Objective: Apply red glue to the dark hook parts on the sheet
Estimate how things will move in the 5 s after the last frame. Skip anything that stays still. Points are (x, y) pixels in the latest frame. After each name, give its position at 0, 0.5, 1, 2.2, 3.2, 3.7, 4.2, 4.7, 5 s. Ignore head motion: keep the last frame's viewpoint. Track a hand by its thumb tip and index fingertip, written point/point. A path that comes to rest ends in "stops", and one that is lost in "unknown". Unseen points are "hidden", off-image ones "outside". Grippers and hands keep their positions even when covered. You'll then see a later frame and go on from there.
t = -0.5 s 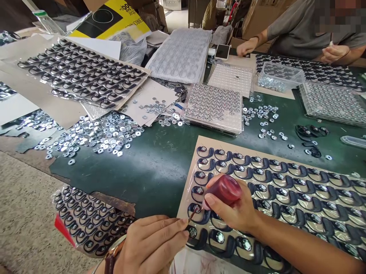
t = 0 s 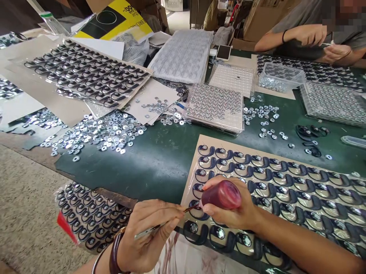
red glue squeeze bottle: (221, 196) (226, 212) (217, 221) (225, 213) (223, 213) (220, 225) (235, 208) (265, 209) (268, 227)
thin metal applicator tool: (164, 224) (183, 248) (185, 250) (184, 247) (181, 248) (153, 254) (155, 266) (196, 254) (224, 255)
left hand: (172, 220)/(182, 218) outside outside outside/(184, 273) outside/(182, 265) (166, 250)/(177, 247) (166, 257)/(179, 253) outside/(197, 273) outside
right hand: (205, 209)/(207, 192) (206, 220)/(209, 208) (199, 234)/(201, 214) (206, 218)/(208, 209) (204, 220)/(206, 214) (200, 239)/(203, 222) (233, 235)/(222, 220) (260, 224)/(244, 202) (246, 232)/(246, 219)

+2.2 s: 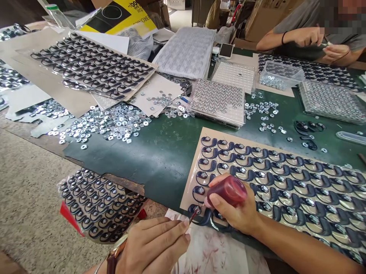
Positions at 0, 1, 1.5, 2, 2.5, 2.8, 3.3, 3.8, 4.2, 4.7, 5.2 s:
red glue squeeze bottle: (227, 192) (225, 192) (222, 200) (238, 181) (264, 186) (266, 203) (260, 206) (265, 202) (267, 202) (269, 204) (266, 211)
thin metal applicator tool: (189, 221) (187, 221) (162, 225) (164, 235) (200, 224) (226, 227) (225, 225) (227, 225) (228, 225) (226, 224) (196, 228)
left hand: (172, 267)/(190, 242) (174, 244)/(188, 234) (173, 223)/(183, 221) (173, 229)/(185, 225) (188, 256)/(202, 240) (221, 270)/(227, 250) (220, 268)/(226, 250) (223, 269)/(226, 249) (225, 263)/(228, 248) (221, 265)/(225, 245) (205, 226)/(219, 222)
right hand: (210, 196)/(211, 189) (207, 198)/(209, 194) (204, 213)/(207, 199) (236, 200)/(225, 194) (259, 197)/(244, 182) (246, 208)/(246, 197) (241, 211)/(241, 200) (245, 205)/(246, 198) (247, 204)/(247, 199) (250, 206)/(248, 201) (245, 218)/(245, 203)

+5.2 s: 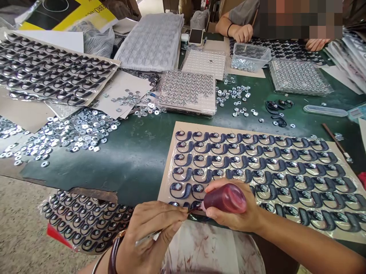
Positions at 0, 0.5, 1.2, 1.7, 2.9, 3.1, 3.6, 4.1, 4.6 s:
red glue squeeze bottle: (225, 199) (238, 178) (231, 164) (219, 170) (224, 165) (225, 166) (226, 166) (223, 178) (223, 152)
thin metal applicator tool: (161, 230) (188, 216) (193, 197) (194, 193) (195, 194) (195, 193) (193, 193) (167, 202) (190, 193)
left hand: (172, 225)/(185, 219) (173, 233)/(189, 227) (179, 235)/(195, 215) (186, 223)/(198, 212) (185, 228)/(196, 213) (185, 227)/(197, 211) (178, 219)/(193, 208) (176, 199)/(187, 194) (176, 210)/(192, 200)
right hand: (206, 210)/(208, 194) (232, 194)/(222, 178) (213, 171)/(214, 163) (203, 181)/(204, 170) (208, 170)/(211, 168) (209, 170)/(210, 169) (211, 170)/(212, 171) (205, 188)/(207, 172) (211, 157)/(208, 159)

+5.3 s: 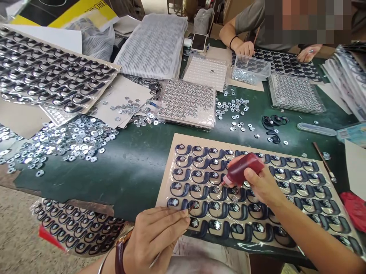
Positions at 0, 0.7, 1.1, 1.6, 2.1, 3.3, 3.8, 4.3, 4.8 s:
red glue squeeze bottle: (244, 169) (218, 175) (217, 173) (218, 170) (218, 171) (218, 180) (222, 155) (218, 158) (218, 156)
thin metal applicator tool: (186, 213) (194, 197) (194, 197) (195, 196) (195, 197) (173, 195) (192, 192) (196, 178) (197, 179)
left hand: (171, 234)/(190, 222) (185, 227)/(198, 211) (185, 228)/(198, 211) (183, 228)/(198, 211) (181, 226)/(197, 212) (181, 196)/(190, 191) (180, 209)/(196, 200) (191, 203)/(201, 191) (189, 204)/(201, 192)
right hand: (243, 170)/(232, 166) (204, 183)/(204, 172) (202, 179)/(204, 172) (205, 175)/(207, 170) (205, 174)/(207, 171) (203, 186)/(207, 178) (211, 160)/(212, 157) (205, 162)/(207, 158) (206, 160)/(207, 156)

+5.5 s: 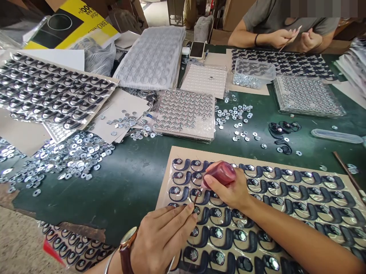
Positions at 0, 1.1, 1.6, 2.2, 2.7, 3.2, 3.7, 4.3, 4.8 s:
red glue squeeze bottle: (220, 175) (220, 176) (219, 187) (224, 160) (218, 162) (219, 159) (222, 158) (222, 159) (219, 162)
thin metal applicator tool: (194, 202) (192, 201) (169, 206) (194, 187) (195, 183) (195, 183) (196, 183) (195, 181) (173, 183)
left hand: (179, 233)/(197, 220) (179, 217)/(194, 209) (179, 206)/(187, 200) (183, 215)/(199, 201) (189, 211)/(201, 198) (188, 211)/(201, 198) (186, 211)/(201, 198) (179, 202)/(198, 193) (183, 183)/(191, 177)
right hand: (206, 177)/(208, 174) (206, 179)/(207, 179) (201, 193)/(205, 185) (209, 163)/(211, 159) (204, 166)/(205, 162) (206, 160)/(208, 161) (208, 160)/(210, 161) (209, 160)/(210, 167) (204, 166)/(206, 164)

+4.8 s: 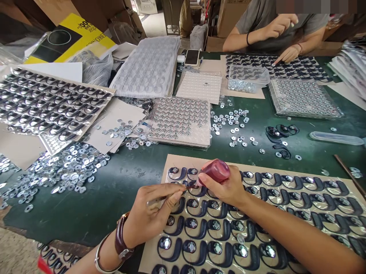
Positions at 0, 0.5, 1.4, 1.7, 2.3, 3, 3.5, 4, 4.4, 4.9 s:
red glue squeeze bottle: (215, 172) (218, 153) (211, 155) (213, 154) (214, 154) (215, 155) (213, 155) (207, 154) (239, 151) (237, 157)
thin metal applicator tool: (167, 196) (188, 188) (190, 179) (190, 179) (190, 179) (189, 177) (169, 185) (169, 180) (197, 185) (213, 180)
left hand: (177, 196)/(186, 190) (175, 202)/(190, 194) (182, 204)/(195, 192) (181, 204)/(194, 192) (180, 203)/(195, 192) (178, 190)/(192, 183) (179, 182)/(188, 177) (179, 180)/(186, 174) (185, 196)/(201, 190) (208, 206)/(219, 194)
right hand: (200, 177)/(202, 174) (203, 161)/(206, 160) (198, 157)/(201, 158) (199, 155)/(202, 157) (201, 154)/(204, 158) (202, 155)/(206, 163) (201, 156)/(203, 164) (194, 159)/(201, 163) (222, 153)/(222, 156) (222, 159)/(223, 157)

